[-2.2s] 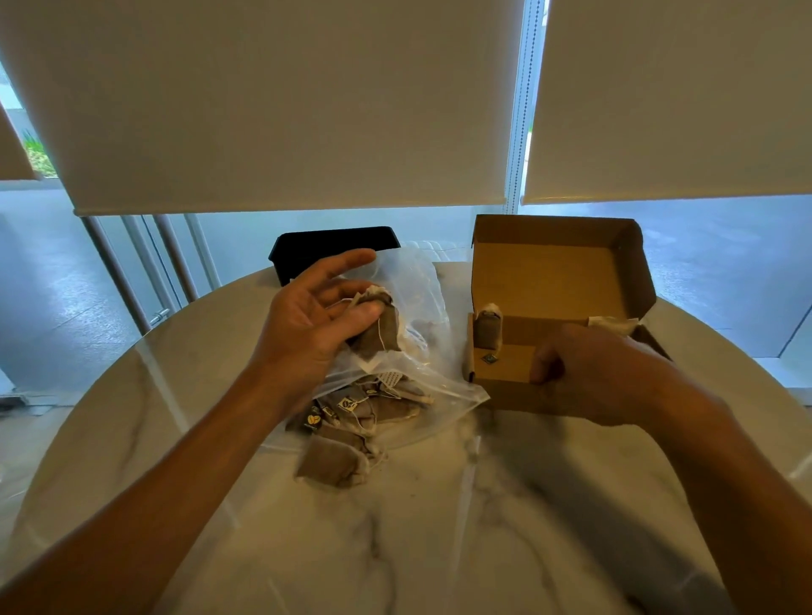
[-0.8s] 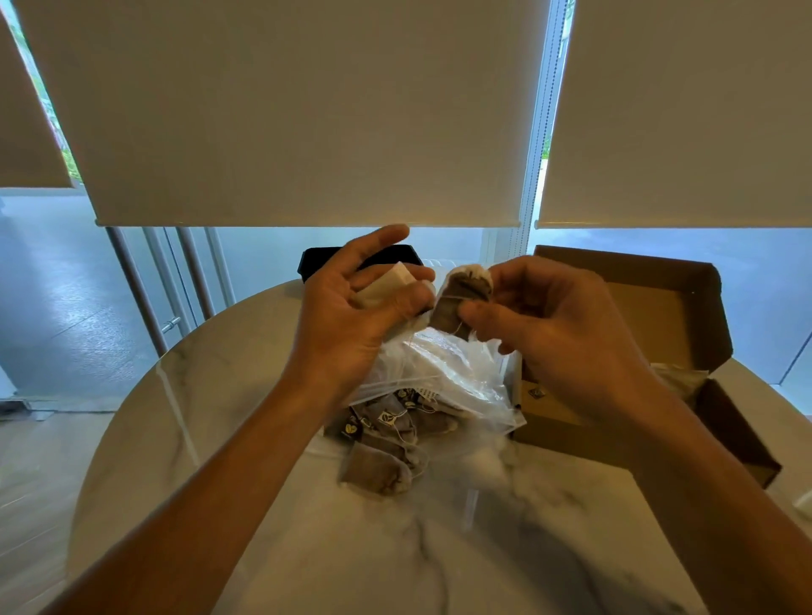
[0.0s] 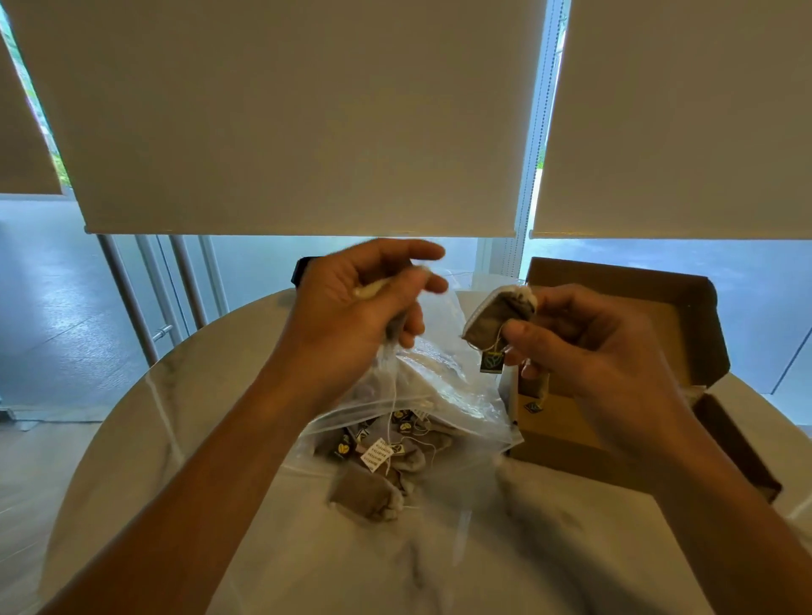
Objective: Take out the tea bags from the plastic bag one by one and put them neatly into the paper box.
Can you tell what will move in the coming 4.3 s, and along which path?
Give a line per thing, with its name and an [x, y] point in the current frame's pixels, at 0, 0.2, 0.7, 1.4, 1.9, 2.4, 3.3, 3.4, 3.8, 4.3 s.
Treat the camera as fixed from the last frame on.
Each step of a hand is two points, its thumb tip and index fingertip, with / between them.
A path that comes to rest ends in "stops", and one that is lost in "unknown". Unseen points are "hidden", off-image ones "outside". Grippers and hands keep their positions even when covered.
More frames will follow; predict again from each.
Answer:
brown tea bag: [497, 317] [505, 322] [477, 332] [425, 305] [457, 365] [462, 374] [529, 381] [529, 382] [528, 383] [532, 391]
pale square tea bag with white tag: [387, 304] [386, 314] [384, 336] [381, 363] hidden hidden [383, 358] [386, 360] [392, 361] [417, 348]
left hand: [426, 276]/[445, 255] [479, 350]/[482, 334] [464, 341]/[470, 355] [417, 320]/[436, 331] [440, 366]/[447, 378] [458, 371]/[467, 377] [388, 360]/[397, 316] [392, 362]/[397, 319] [403, 352]/[404, 310] [425, 342]/[415, 310]
right hand: [515, 333]/[503, 307] [510, 342]/[498, 320] [491, 377]/[478, 347] [484, 381]/[471, 372] [507, 352]/[495, 343] [476, 358]/[477, 351] [534, 364]/[531, 354] [533, 363]/[529, 355] [532, 359]/[530, 355] [555, 333]/[556, 328]

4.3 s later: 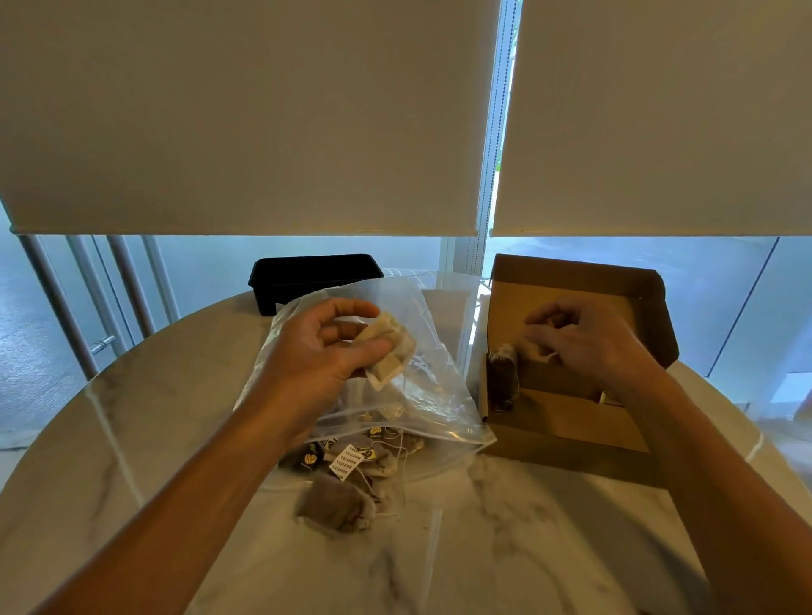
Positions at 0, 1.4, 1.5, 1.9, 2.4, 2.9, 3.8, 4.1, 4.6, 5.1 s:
clear plastic zip bag: [393, 393] [393, 393] [393, 393] [393, 393] [393, 393] [393, 393] [393, 393] [393, 393] [349, 384] [341, 384]
pale square tea bag with white tag: [386, 349] [359, 302] [373, 313] [427, 345] [493, 366] [642, 390] [628, 389] [634, 392] stops
left hand: [394, 342]/[382, 309] [360, 306]/[359, 276] [371, 316]/[374, 287] [431, 364]/[418, 341] [441, 408]/[434, 378] [424, 417]/[422, 404] [423, 416]/[425, 406] [415, 419]/[419, 392] [324, 489]/[333, 475] [354, 513]/[374, 454]
right hand: [521, 328]/[521, 323] [467, 391]/[451, 365] [469, 371]/[453, 340] [457, 340]/[450, 338] [505, 346]/[491, 337] [648, 369]/[637, 371] [631, 369]/[633, 357] [652, 373]/[651, 364] [422, 465]/[406, 445] [413, 434]/[391, 394]

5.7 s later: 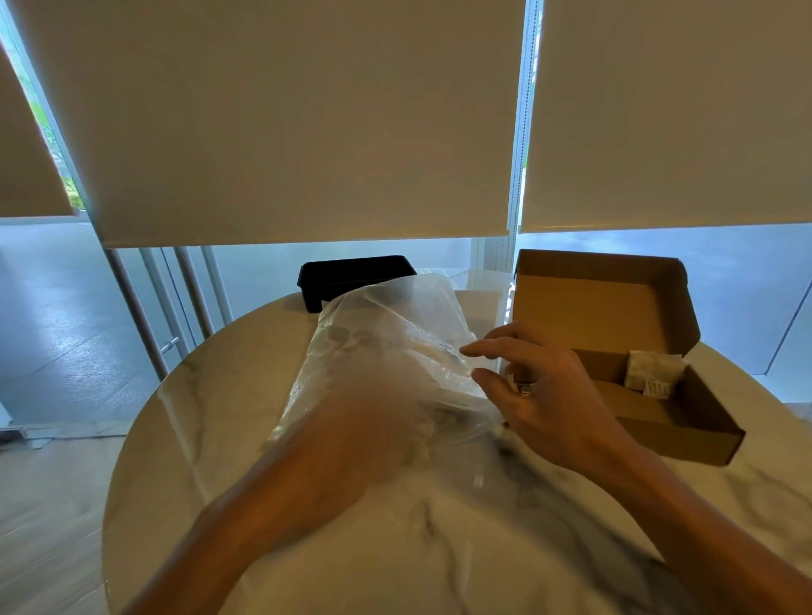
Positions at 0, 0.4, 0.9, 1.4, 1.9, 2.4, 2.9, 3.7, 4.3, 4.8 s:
brown tea bag: hidden [436, 289] [398, 306] [425, 334] [447, 342] [412, 315] [432, 326] [499, 313] [523, 367] [525, 366]
brown tea bag: hidden [423, 309] [389, 322] [430, 320] hidden hidden hidden [409, 350] [426, 338] [433, 344]
left hand: [413, 458]/[408, 433] [445, 298]/[449, 288] [407, 327]/[406, 280] [430, 349]/[439, 328] [445, 360]/[451, 337] [408, 329]/[414, 316] [427, 337]/[429, 329] [442, 343]/[452, 327] [435, 352]/[443, 318] [442, 348]/[427, 304]
right hand: [469, 371]/[455, 347] [428, 367]/[413, 357] [502, 367]/[486, 376] [461, 354]/[454, 308] [462, 340]/[458, 330] [498, 368]/[487, 366] [506, 338]/[497, 330] [515, 308]/[514, 291] [522, 356]/[514, 344] [528, 341]/[532, 306]

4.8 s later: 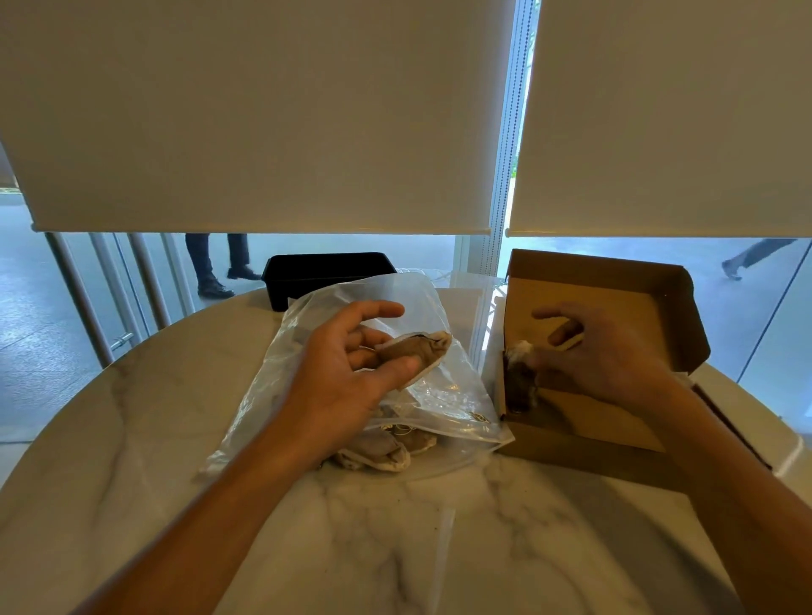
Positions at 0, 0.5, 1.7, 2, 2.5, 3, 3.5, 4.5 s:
clear plastic zip bag: [400, 396] [400, 396] [400, 396] [400, 396] [400, 396] [370, 351] [393, 364] [355, 364]
brown tea bag: [414, 353] [439, 367] [403, 320] [454, 364] [534, 370] [523, 387] [537, 371] [537, 371]
left hand: [424, 358]/[408, 303] [441, 373]/[433, 324] [408, 339]/[404, 306] [450, 384]/[450, 365] [435, 452]/[447, 442] [421, 413]/[438, 423] [401, 444]/[397, 429] [290, 419]/[323, 396]
right hand: [521, 351]/[526, 312] [453, 343]/[446, 345] [515, 347]/[505, 337] [464, 357]/[449, 319] [538, 346]/[533, 337] [526, 369]/[517, 359] [548, 381]/[538, 342] [417, 431]/[386, 398]

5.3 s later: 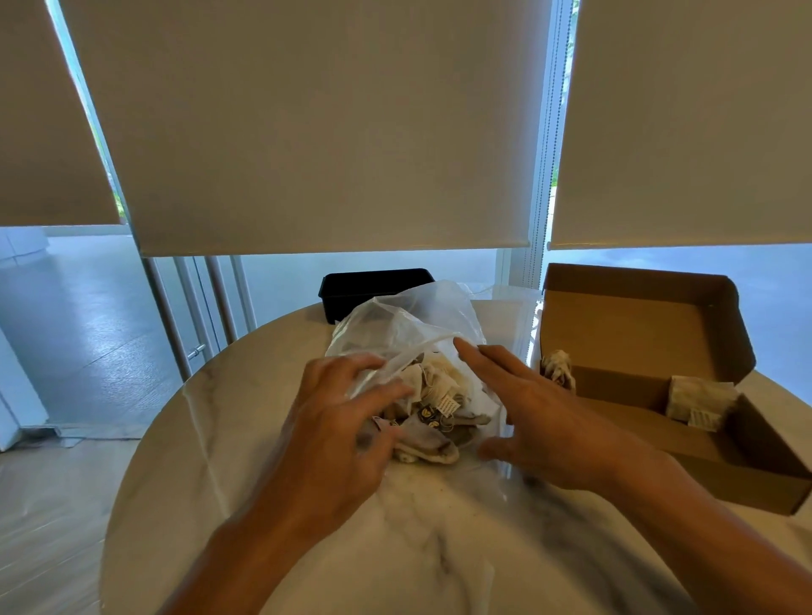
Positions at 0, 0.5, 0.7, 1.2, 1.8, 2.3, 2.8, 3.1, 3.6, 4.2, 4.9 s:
clear plastic zip bag: [412, 349] [421, 351] [423, 351] [425, 349] [425, 372] stops
brown tea bag: hidden hidden hidden hidden hidden hidden [504, 400] [531, 377] [495, 388] [474, 368] [466, 377]
brown tea bag: hidden hidden hidden hidden [456, 299] [466, 256] [407, 317] [415, 338] [431, 362] [401, 385] hidden
bunch of brown tea bags: hidden hidden hidden hidden [436, 324] [431, 299] [387, 342] [387, 356] [382, 351] [374, 318] [426, 360]
left hand: [400, 421]/[410, 385] [477, 439]/[477, 402] [480, 425]/[479, 403] [471, 420]/[484, 405] [462, 313]/[470, 282] [468, 261]/[478, 232] [400, 303]/[416, 293] [412, 315]/[419, 314] [386, 308]/[403, 327] [418, 314]/[408, 322] [467, 376]/[448, 368]
right hand: [465, 450]/[449, 332] [466, 444]/[454, 332] [465, 447]/[458, 333] [475, 447]/[463, 334] [472, 409]/[473, 386] [450, 373]/[447, 375] [518, 320]/[508, 326] [555, 297]/[534, 308] [515, 312]/[495, 324] [490, 290]/[472, 301] [541, 269]/[535, 276]

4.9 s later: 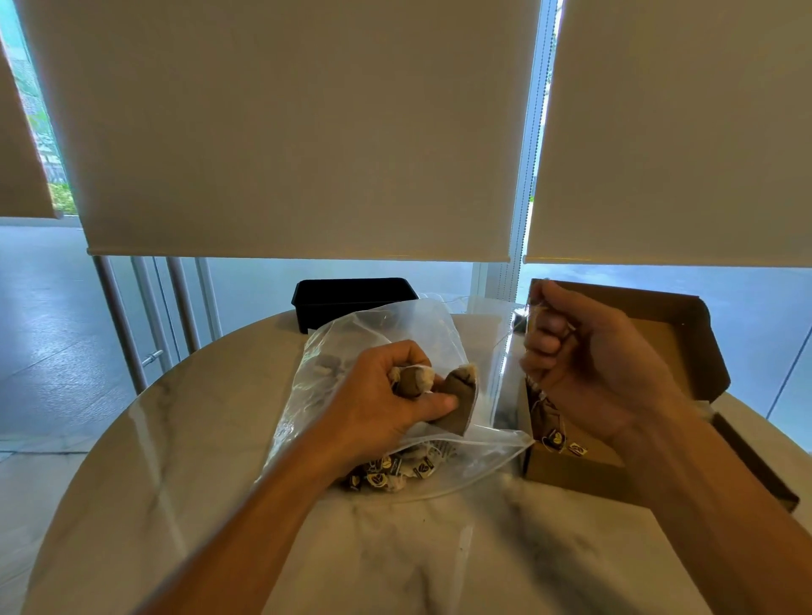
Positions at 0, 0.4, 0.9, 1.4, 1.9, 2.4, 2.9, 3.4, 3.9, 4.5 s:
brown tea bag: [454, 399] [453, 398] [460, 395] [466, 398] [562, 391] [554, 418] [551, 418] [549, 413] [548, 409] [558, 385]
brown tea bag: hidden hidden hidden hidden [389, 416] [387, 416] [380, 420] [382, 420] [399, 411] [449, 394]
bunch of brown tea bags: [411, 380] [404, 375] [403, 375] [413, 381] [373, 363] [347, 371] [331, 399] [337, 399] [342, 387] [381, 382]
left hand: [454, 398]/[435, 390] [447, 394]/[429, 390] [447, 391]/[432, 386] [462, 395]/[448, 391] [414, 383]/[408, 373] [384, 392]/[386, 380] [361, 414]/[374, 399] [368, 428]/[382, 409] [383, 407]/[382, 397] [433, 388]/[436, 370]
right hand: [535, 287]/[528, 295] [602, 274]/[589, 279] [561, 316]/[538, 300] [467, 381]/[461, 368] [564, 373]/[560, 365] [548, 410]/[538, 396] [544, 408]/[536, 394] [544, 440]/[545, 353] [546, 434]/[555, 352] [440, 388]/[433, 391]

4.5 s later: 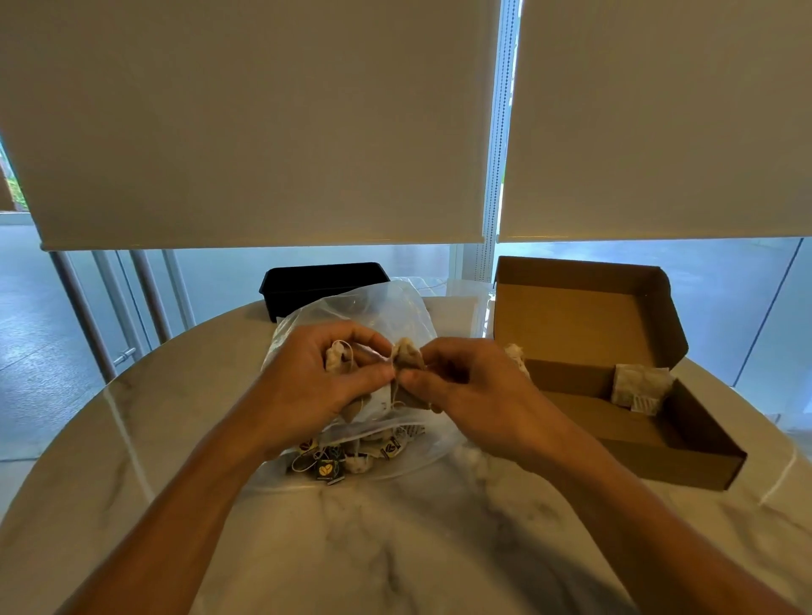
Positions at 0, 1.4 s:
brown tea bag: [409, 373] [403, 328]
bunch of brown tea bags: [340, 364] [333, 348]
left hand: [393, 367]/[396, 350] [381, 333]/[389, 338]
right hand: [398, 366]/[392, 370] [454, 350]/[446, 337]

